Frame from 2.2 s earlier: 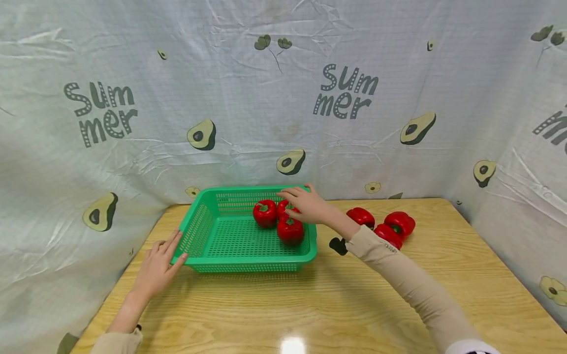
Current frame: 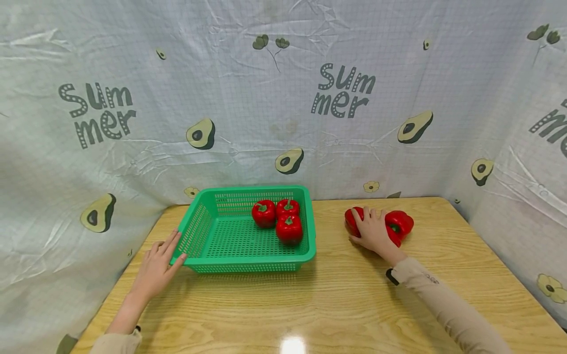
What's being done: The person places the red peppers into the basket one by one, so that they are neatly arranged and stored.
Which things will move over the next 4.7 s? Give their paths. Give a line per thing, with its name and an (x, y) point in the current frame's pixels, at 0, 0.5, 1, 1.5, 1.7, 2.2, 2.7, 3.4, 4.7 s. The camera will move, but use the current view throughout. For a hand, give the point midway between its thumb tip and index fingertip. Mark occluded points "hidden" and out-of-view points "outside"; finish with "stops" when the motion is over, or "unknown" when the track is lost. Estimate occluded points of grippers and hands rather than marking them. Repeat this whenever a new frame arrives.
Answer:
red bell pepper: (357, 220) (357, 220) (353, 217) (349, 215) (347, 213) (339, 210) (318, 213) (278, 221) (261, 231)
right hand: (347, 223) (347, 222) (346, 219) (341, 216) (339, 214) (329, 210) (307, 214) (268, 225) (251, 236)

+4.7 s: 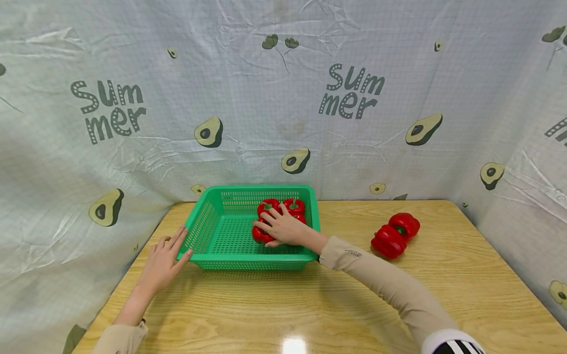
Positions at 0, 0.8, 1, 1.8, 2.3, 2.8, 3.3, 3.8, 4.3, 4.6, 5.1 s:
right hand: (255, 235) (255, 240) (258, 239) (261, 236) (255, 236) (255, 233) (263, 218) (287, 225) (320, 239) (348, 240) (368, 239)

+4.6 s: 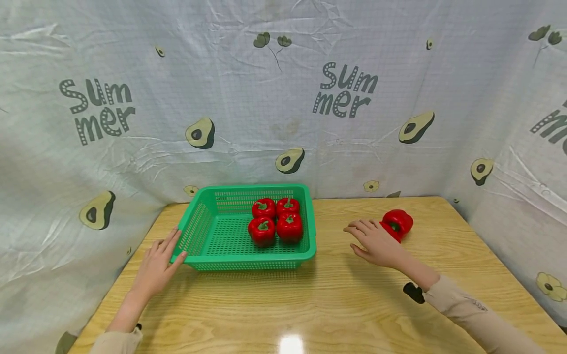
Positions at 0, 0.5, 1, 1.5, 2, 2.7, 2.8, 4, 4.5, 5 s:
red bell pepper: (383, 238) (382, 239) (382, 238) (383, 240) (385, 242) (377, 238) (372, 235) (338, 221) (307, 208) (275, 201)
right hand: (343, 238) (362, 237) (364, 238) (367, 241) (371, 245) (365, 240) (361, 238) (324, 222) (295, 212) (262, 205)

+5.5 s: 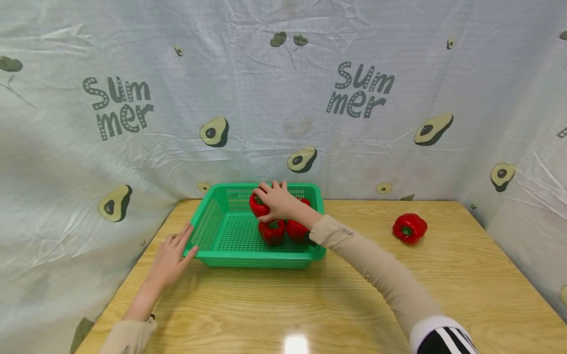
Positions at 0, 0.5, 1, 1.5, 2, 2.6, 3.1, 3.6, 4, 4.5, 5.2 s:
red bell pepper: (262, 204) (250, 202) (250, 205) (250, 208) stops
right hand: (251, 206) (237, 203) (238, 205) (236, 213) (238, 213) (239, 209) (244, 201) (260, 203) (285, 221) (327, 242) (389, 245)

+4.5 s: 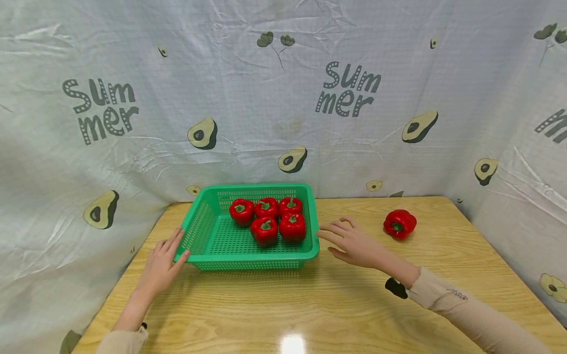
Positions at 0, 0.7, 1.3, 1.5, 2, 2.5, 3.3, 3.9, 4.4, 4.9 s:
red bell pepper: (400, 224) (400, 224) (400, 224) (399, 224) (399, 224) (399, 226) (396, 228) (386, 229) (366, 226) (341, 223)
right hand: (319, 241) (380, 243) (391, 232) (390, 231) (390, 229) (390, 229) (387, 234) (373, 233) (356, 230) (330, 228)

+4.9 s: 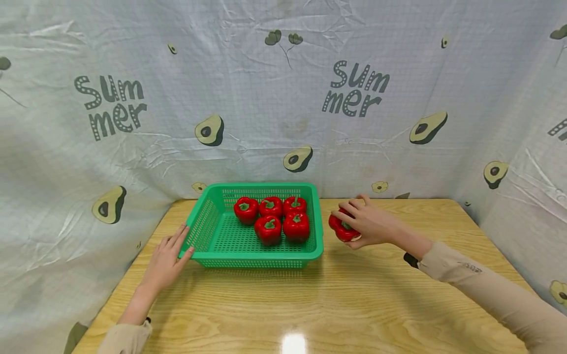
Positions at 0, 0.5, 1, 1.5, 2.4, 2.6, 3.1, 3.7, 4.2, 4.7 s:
red bell pepper: (346, 224) (310, 219) (277, 215) (258, 217) (243, 218) (242, 221) (241, 227) stops
right hand: (334, 228) (300, 223) (267, 220) (247, 219) (232, 221) (230, 223) (229, 230) (230, 233) (230, 231) (248, 217)

